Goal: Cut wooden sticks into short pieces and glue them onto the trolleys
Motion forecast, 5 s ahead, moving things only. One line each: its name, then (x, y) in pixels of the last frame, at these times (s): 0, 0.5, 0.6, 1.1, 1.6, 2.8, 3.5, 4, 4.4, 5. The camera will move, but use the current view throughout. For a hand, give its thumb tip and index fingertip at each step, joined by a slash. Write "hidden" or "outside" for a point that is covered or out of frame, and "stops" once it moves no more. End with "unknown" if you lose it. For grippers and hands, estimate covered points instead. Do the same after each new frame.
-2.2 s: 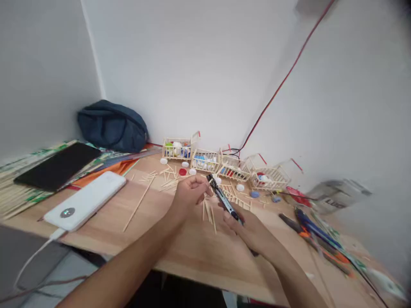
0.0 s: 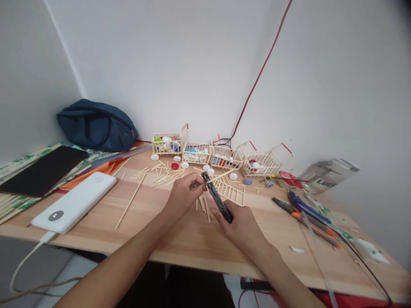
black cutting pliers: (217, 198) (214, 194) (213, 192) (217, 192) (218, 192) (220, 205) (216, 200) (246, 185) (245, 174) (270, 177)
medium wooden stick: (215, 178) (210, 177) (210, 176) (212, 178) (215, 177) hidden hidden (198, 184) (222, 185) (237, 183)
left hand: (204, 186)/(205, 188) (199, 185)/(201, 191) (198, 184)/(200, 190) (201, 185)/(205, 189) (204, 185)/(206, 189) (195, 192)/(199, 195) (196, 195)/(197, 196) (198, 188)/(200, 186) (225, 187)/(221, 187) (217, 177)/(218, 180)
right hand: (214, 209)/(224, 219) (212, 206)/(213, 210) (211, 205)/(214, 212) (211, 207)/(217, 216) (215, 203)/(221, 212) (211, 210)/(219, 231) (209, 209)/(224, 227) (233, 193)/(231, 201) (229, 182)/(229, 184) (251, 179)/(250, 181)

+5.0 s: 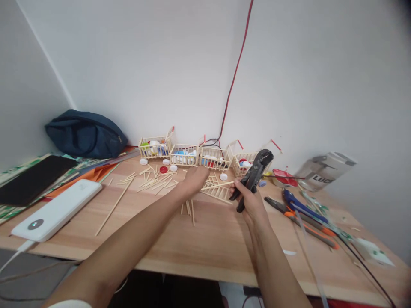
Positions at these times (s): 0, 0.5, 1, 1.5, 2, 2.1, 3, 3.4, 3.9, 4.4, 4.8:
black cutting pliers: (253, 176) (250, 176) (234, 177) (227, 178) (227, 179) (227, 178) (229, 178) (238, 176) (243, 176) (242, 176) (252, 176)
medium wooden stick: (222, 184) (218, 185) (203, 200) (201, 206) (202, 208) (202, 207) (200, 204) (205, 196) (207, 193) (207, 191) (197, 187)
short wooden stick: hidden hidden (207, 195) (202, 197) (203, 198) (204, 197) (204, 195) (208, 190) (209, 189) (208, 188) (216, 184)
left hand: (204, 178)/(206, 182) (205, 181)/(206, 183) (206, 199)/(205, 196) (206, 203)/(203, 202) (207, 205)/(205, 206) (207, 205)/(205, 206) (206, 201)/(204, 204) (206, 194)/(204, 201) (205, 196)/(200, 198) (201, 195)/(198, 195) (195, 191)/(195, 191)
right hand: (233, 180)/(235, 181) (230, 180)/(231, 183) (219, 185)/(218, 189) (212, 189)/(214, 190) (213, 189)/(212, 191) (212, 188)/(213, 191) (213, 187)/(213, 190) (221, 183)/(221, 190) (224, 182)/(224, 185) (223, 183)/(222, 186) (231, 180)/(231, 182)

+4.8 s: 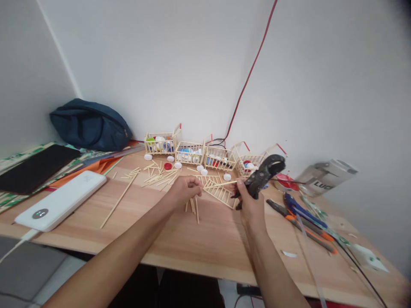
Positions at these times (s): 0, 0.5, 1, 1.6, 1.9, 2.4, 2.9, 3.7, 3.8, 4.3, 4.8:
black cutting pliers: (259, 178) (221, 186) (210, 207) (209, 206) (207, 207) (207, 208) (206, 208) (199, 190) stops
medium wooden stick: (204, 186) (181, 174) (179, 185) (198, 184) (200, 186) (201, 191) (202, 191) (198, 174) stops
short wooden stick: (227, 183) (199, 241) stops
left hand: (202, 189)/(202, 189) (181, 180)/(178, 180) (183, 187)/(180, 187) (196, 195)/(192, 192) (196, 195)/(193, 194) (197, 199)/(193, 195) (197, 197)/(193, 195) (188, 181)/(188, 191) stops
right hand: (239, 180)/(238, 182) (219, 199)/(221, 204) (208, 219)/(212, 213) (206, 219)/(213, 208) (205, 221)/(211, 211) (203, 220)/(207, 214) (201, 219)/(210, 229) (196, 198)/(202, 213) (196, 198)/(203, 213) (197, 198)/(204, 213) (195, 202)/(202, 212)

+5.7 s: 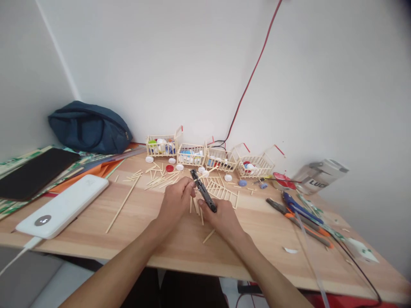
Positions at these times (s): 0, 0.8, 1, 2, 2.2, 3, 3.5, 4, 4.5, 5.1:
black cutting pliers: (204, 191) (210, 204) (213, 216) (216, 229) (215, 228) (214, 226) (212, 223) (217, 221) (252, 204) (228, 207)
medium wooden stick: (203, 176) (209, 187) (210, 197) (210, 207) (210, 206) (210, 204) (207, 202) hidden hidden hidden
short wooden stick: (209, 236) (209, 236) (209, 236) (209, 236) (209, 236) (209, 236) (209, 236) (209, 236) (209, 236) (212, 220)
left hand: (193, 183)/(194, 195) (198, 196)/(198, 211) (199, 208)/(199, 221) (198, 223)/(200, 227) (198, 222)/(199, 224) (197, 221)/(198, 224) (194, 218)/(198, 224) (193, 217)/(197, 227) (198, 222)/(200, 228) (209, 236)/(209, 242)
right hand: (201, 201)/(209, 217) (207, 214)/(221, 232) (211, 227)/(227, 246) (215, 241)/(234, 258) (214, 241)/(232, 257) (214, 238)/(228, 255) (210, 235)/(227, 250) (216, 234)/(229, 250) (243, 210)/(242, 223) (240, 218)/(238, 217)

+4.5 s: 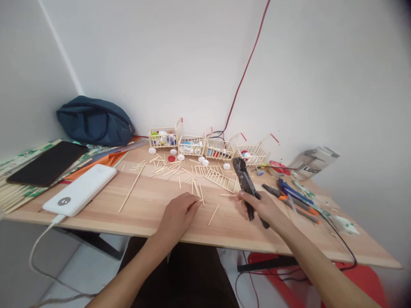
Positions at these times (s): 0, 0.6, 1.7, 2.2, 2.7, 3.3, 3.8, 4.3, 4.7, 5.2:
black cutting pliers: (247, 186) (226, 191) (208, 181) (232, 176) (239, 179) (240, 179) (214, 181) (209, 179) (209, 182) (222, 156)
short wooden stick: (213, 215) (211, 200) (206, 195) hidden hidden hidden hidden hidden hidden hidden
long wooden stick: (131, 189) (131, 189) (131, 189) (131, 189) (131, 189) (131, 188) (154, 174) (178, 178) (186, 176) (191, 179)
short wooden stick: (228, 195) hidden hidden hidden hidden hidden hidden hidden hidden (212, 165)
left hand: (199, 201)/(201, 207) (209, 214)/(209, 219) (199, 195)/(200, 203) (151, 177)/(157, 174) (120, 162)/(122, 163) (139, 170)/(137, 173) (156, 172)/(158, 171) (187, 170)/(182, 170) (193, 169)/(191, 170) (201, 166)/(198, 170)
right hand: (239, 191)/(239, 202) (237, 199)/(236, 200) (212, 193)/(214, 201) (223, 185)/(222, 189) (229, 185)/(226, 187) (229, 184)/(226, 187) (216, 194)/(220, 201) (214, 190)/(216, 195) (214, 191)/(218, 194) (213, 162)/(214, 172)

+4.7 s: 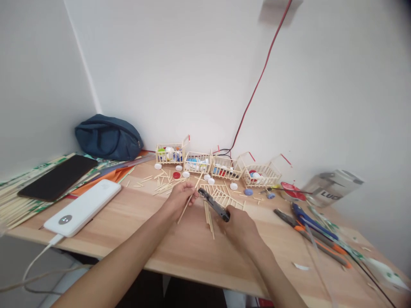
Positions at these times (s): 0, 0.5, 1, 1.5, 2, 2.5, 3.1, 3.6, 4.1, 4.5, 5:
black cutting pliers: (215, 204) (229, 178) (224, 178) (232, 175) (231, 177) (234, 176) (237, 178) (238, 178) (236, 186) (216, 193) (229, 200)
long wooden stick: (190, 198) (195, 202) (201, 206) (201, 209) (199, 211) (200, 209) (202, 204) (202, 202) (196, 201) (191, 196) (192, 193)
short wooden stick: hidden (218, 186) (212, 184) (214, 190) (213, 192) (214, 193) (215, 193) (215, 192) (224, 208) hidden hidden
left hand: (198, 190)/(195, 190) (206, 188)/(203, 192) (213, 192)/(212, 197) (214, 197)/(211, 202) (212, 198)/(213, 203) (212, 199)/(213, 206) (209, 201)/(208, 205) (207, 201)/(208, 207) (203, 193)/(206, 198) (198, 188)/(198, 192) (201, 185)/(203, 190)
right hand: (220, 215)/(223, 219) (219, 185)/(220, 194) (212, 184)/(213, 189) (219, 181)/(219, 183) (219, 183)/(219, 185) (221, 183)/(221, 189) (223, 183)/(223, 189) (223, 182)/(223, 188) (223, 193)/(228, 200) (217, 210)/(220, 216) (225, 208)/(230, 219)

